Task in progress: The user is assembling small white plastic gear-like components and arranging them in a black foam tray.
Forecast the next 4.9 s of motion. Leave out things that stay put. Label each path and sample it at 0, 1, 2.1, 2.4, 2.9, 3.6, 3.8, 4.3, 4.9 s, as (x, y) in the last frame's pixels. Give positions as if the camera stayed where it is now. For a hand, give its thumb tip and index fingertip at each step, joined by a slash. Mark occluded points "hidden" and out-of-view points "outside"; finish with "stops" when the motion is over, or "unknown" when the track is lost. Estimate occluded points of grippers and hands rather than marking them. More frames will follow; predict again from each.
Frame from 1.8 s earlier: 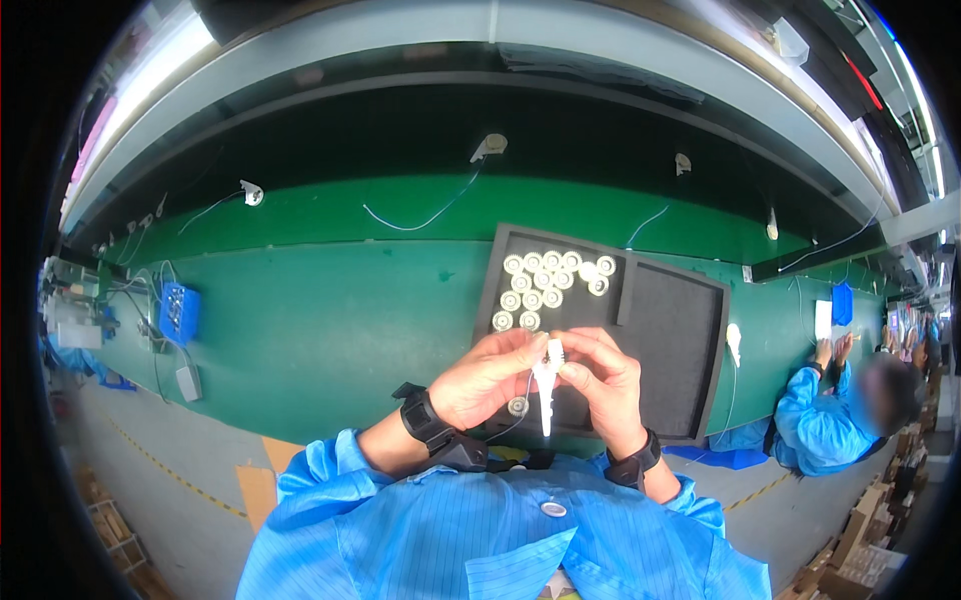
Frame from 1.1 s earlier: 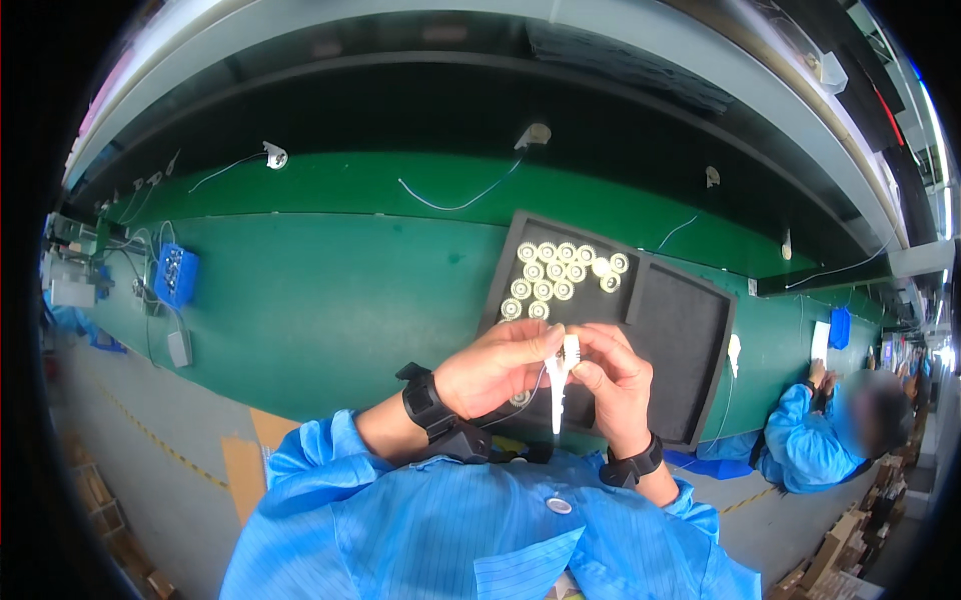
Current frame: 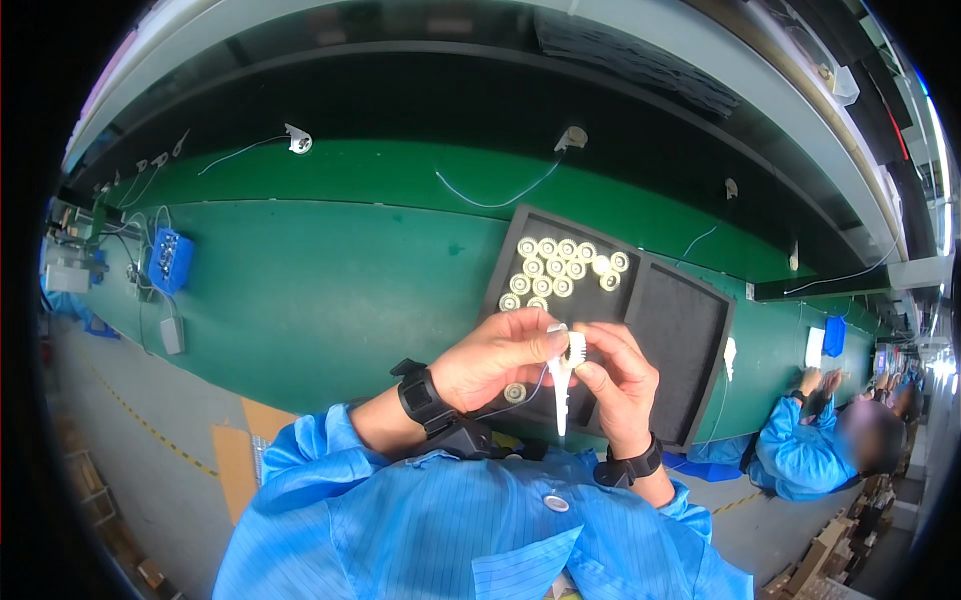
white plastic housing with wire: (560, 372) (566, 342) (739, 355) stops
white plastic housing with wire: (299, 139) (299, 139) (299, 139) (299, 139) (394, 98) (578, 346) (613, 384) (623, 438) (624, 456)
white plastic gear: (536, 304) (536, 304) (536, 304) (536, 304) (536, 304) (556, 348) (589, 366) (597, 372) (589, 385)
left hand: (556, 331)/(568, 337) (564, 335)/(573, 314) (420, 245)/(413, 232) (343, 173)/(336, 143) (349, 146)/(353, 131) (502, 290)/(559, 307) (540, 313)/(593, 322) (556, 351)/(578, 342) (568, 369)/(574, 369)
right hand: (575, 368)/(582, 330) (574, 362)/(594, 302) (729, 369)/(734, 366) (738, 372)/(748, 370) (559, 344)/(565, 319) (549, 358)/(558, 319) (591, 363)/(587, 333) (596, 391)/(604, 342) (583, 404)/(593, 366)

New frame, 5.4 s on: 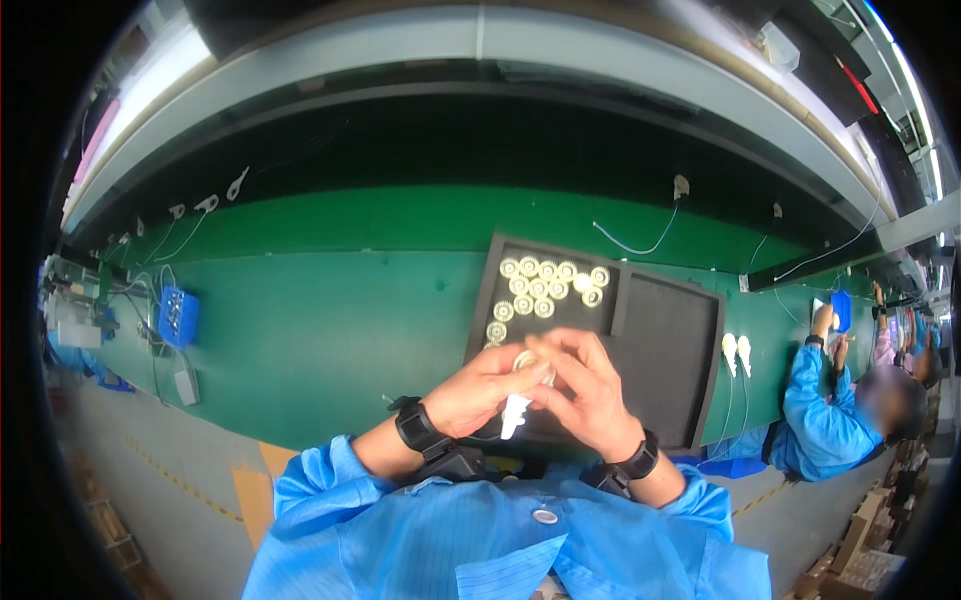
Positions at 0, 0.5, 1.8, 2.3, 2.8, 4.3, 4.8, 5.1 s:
white plastic housing with wire: (521, 387) hidden hidden hidden (634, 150) stops
white plastic housing with wire: (236, 186) (236, 186) hidden hidden (417, 232) (591, 367) (574, 388) (564, 374)
white plastic gear: (592, 295) (586, 295) (562, 332) (553, 312) (576, 305) (599, 360) (585, 376) (580, 360)
left hand: (539, 365)/(553, 360) (497, 110)/(502, 102) (288, 196)/(268, 188) (286, 182)/(283, 177) (423, 294)/(440, 241) (573, 375)/(583, 342) (569, 394)/(584, 363) (568, 366)/(591, 344)
right hand: (535, 381)/(543, 345) (584, 314)/(592, 289) (572, 333)/(573, 318) (563, 318)/(562, 300) (603, 317)/(581, 283) (594, 383)/(601, 337) (579, 407)/(587, 363) (568, 388)/(578, 349)

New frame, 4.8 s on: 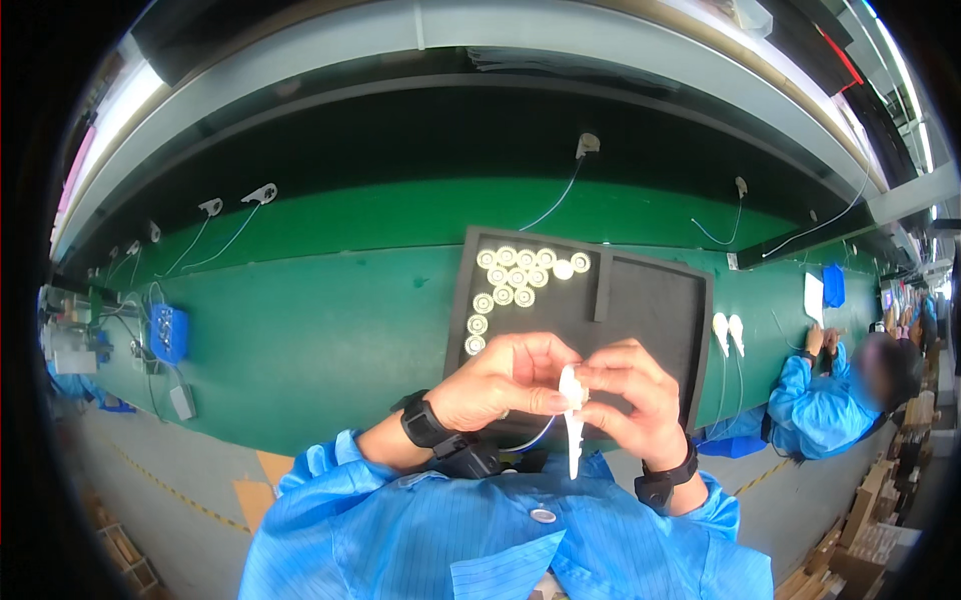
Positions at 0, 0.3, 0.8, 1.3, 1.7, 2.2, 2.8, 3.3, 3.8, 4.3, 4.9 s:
white plastic housing with wire: (572, 402) (562, 387) (588, 308) (387, 160) (411, 156) (433, 153) stops
white plastic housing with wire: (263, 193) (263, 193) (263, 193) (263, 193) (263, 193) (302, 192) (364, 323) (547, 369) (533, 397) (529, 409) (511, 417)
white plastic gear: (483, 368) (483, 368) (483, 368) (483, 368) (483, 368) (483, 368) (516, 364) (554, 358) (563, 377) (548, 386) (529, 403)
left hand: (566, 402)/(579, 368) (564, 374)/(585, 348) (583, 312)/(590, 283) (394, 159)/(397, 156) (393, 171)/(389, 164) (308, 217)/(303, 201) (343, 291)/(388, 284) (498, 337)/(535, 341) (518, 358)/(544, 358) (527, 374)/(540, 371) (522, 392)/(532, 387)
right hand: (577, 411)/(583, 370) (564, 393)/(574, 356) (572, 349)/(561, 328) (528, 385)/(507, 368) (506, 381)/(489, 364) (560, 349)/(555, 330) (488, 378)/(498, 358) (554, 372)/(560, 341) (561, 393)/(568, 358) (549, 401)/(551, 372) (529, 422)/(537, 389)

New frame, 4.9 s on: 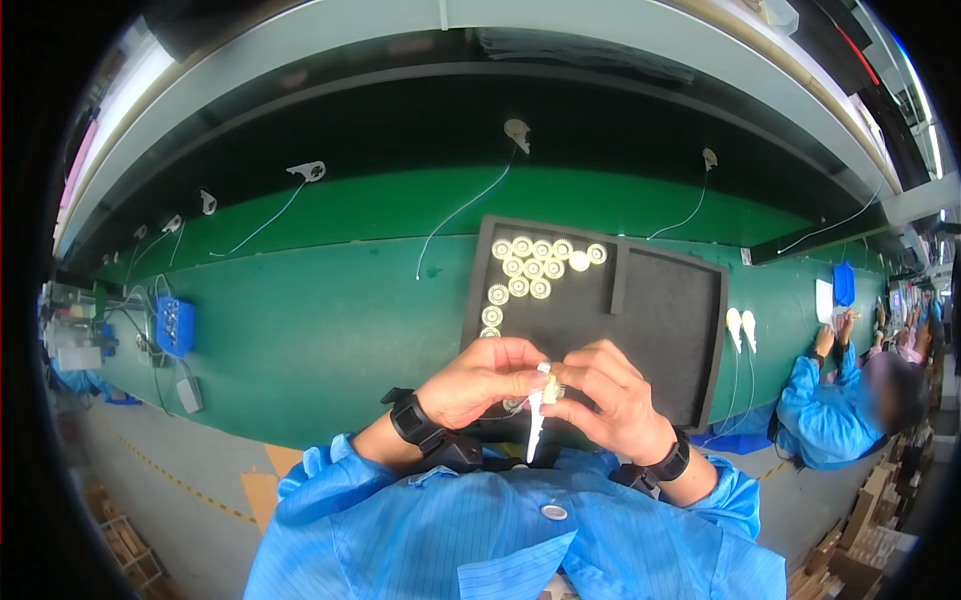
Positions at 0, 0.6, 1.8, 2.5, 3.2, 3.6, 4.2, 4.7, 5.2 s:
white plastic housing with wire: (538, 400) (531, 357) (530, 392) (383, 128) (453, 120) (507, 119) stops
white plastic housing with wire: (309, 171) (309, 171) (309, 171) (309, 171) (364, 140) (392, 126) (251, 165) (354, 322) (330, 287)
white plastic gear: (551, 388) (530, 368) hidden hidden hidden hidden hidden hidden hidden
white plastic gear: (493, 315) (493, 315) (493, 315) (493, 315) (493, 315) (493, 315) (503, 320) (511, 325) (665, 338)
left hand: (541, 378)/(551, 373) (546, 376)/(551, 344) (532, 370)/(544, 360) (429, 136)/(426, 136) (370, 165)/(366, 149) (410, 161)/(411, 139) (300, 229)/(310, 165) (388, 315)/(423, 300) (385, 294)/(415, 260)
right hand: (547, 409)/(558, 374) (543, 384)/(550, 363) (540, 396)/(544, 362) (547, 365)/(553, 340) (544, 352)/(548, 329) (558, 342)/(560, 318) (501, 342)/(479, 316) (515, 335)/(513, 311) (657, 353)/(669, 309)

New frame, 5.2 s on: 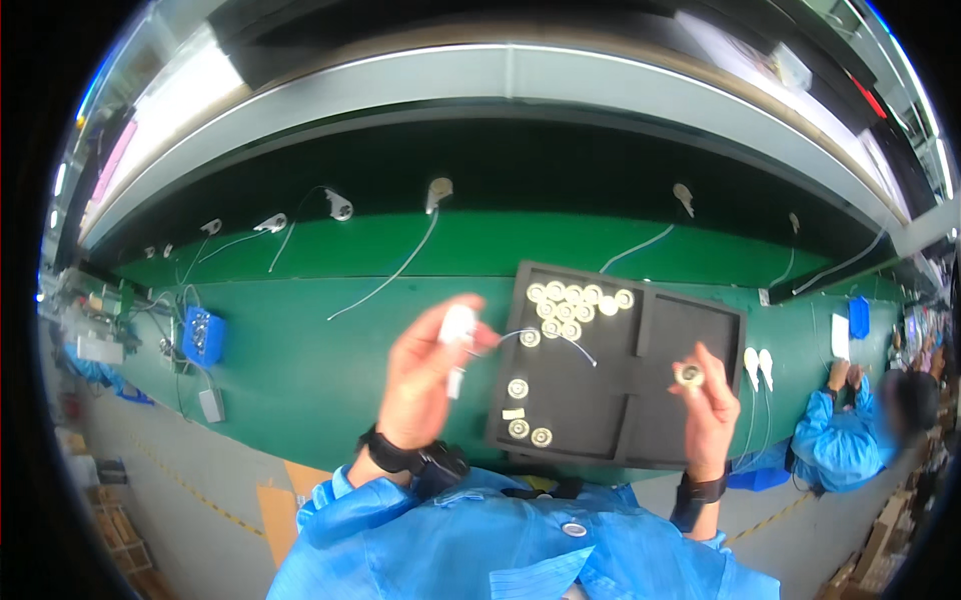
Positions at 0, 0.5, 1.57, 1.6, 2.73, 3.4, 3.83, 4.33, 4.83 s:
white plastic housing with wire: (456, 337) (584, 410) (621, 380) (630, 381) (777, 350) stops
white plastic housing with wire: (339, 206) (339, 206) (339, 206) (339, 206) (339, 206) (412, 232) (525, 373) (624, 444) (589, 482)
white plastic gear: (689, 375) (603, 397) hidden hidden hidden hidden hidden hidden hidden
white plastic gear: (571, 330) (571, 330) (571, 330) (571, 330) (571, 330) (567, 333) (602, 383) (611, 397) (595, 412)
left hand: (450, 336)/(472, 306) (577, 386)/(608, 381) (633, 394)/(636, 363) (640, 400)/(646, 360) (388, 223)/(389, 191) (408, 228)/(398, 222) (518, 335)/(513, 327) (565, 365)/(599, 366) (570, 392)/(595, 390)
right hand: (682, 388)/(692, 349) (598, 417)/(606, 379) (602, 418)/(651, 336) (613, 413)/(661, 336) (771, 369)/(783, 360) (563, 344)/(577, 321) (598, 400)/(600, 354) (606, 415)/(613, 376) (589, 429)/(599, 393)

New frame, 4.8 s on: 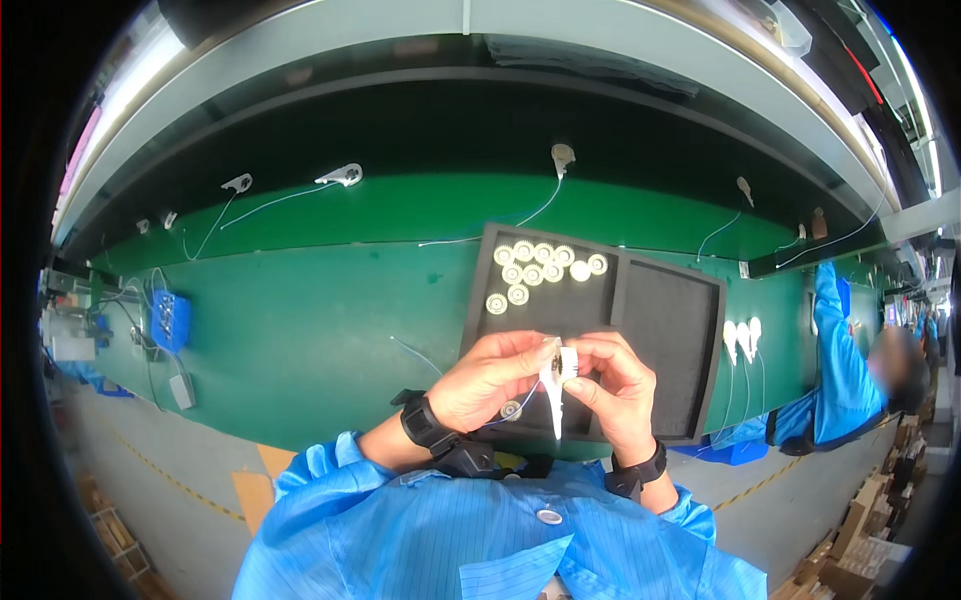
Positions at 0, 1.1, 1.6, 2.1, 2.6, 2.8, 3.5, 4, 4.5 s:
white plastic housing with wire: (553, 379) (800, 384) (763, 324) stops
white plastic housing with wire: (344, 175) (344, 175) (344, 175) (344, 175) (391, 155) (343, 213) (529, 316) (537, 353) (533, 362)
white plastic gear: (518, 294) (518, 294) (518, 294) (518, 294) (518, 294) (508, 292) (584, 331) (559, 345) (552, 350)
left hand: (543, 343)/(568, 346) (581, 329)/(591, 320) (471, 317)/(476, 312) (393, 179)/(387, 139) (404, 186)/(395, 176) (368, 219)/(378, 229) (500, 316)/(560, 303) (527, 350)/(542, 328) (533, 360)/(544, 339)
right hand: (563, 384)/(572, 346) (773, 402)/(783, 378) (749, 342)/(758, 336) (761, 356)/(775, 350) (527, 318)/(524, 286) (513, 312)/(514, 284) (585, 352)/(590, 308) (560, 374)/(562, 325) (559, 377)/(562, 331)

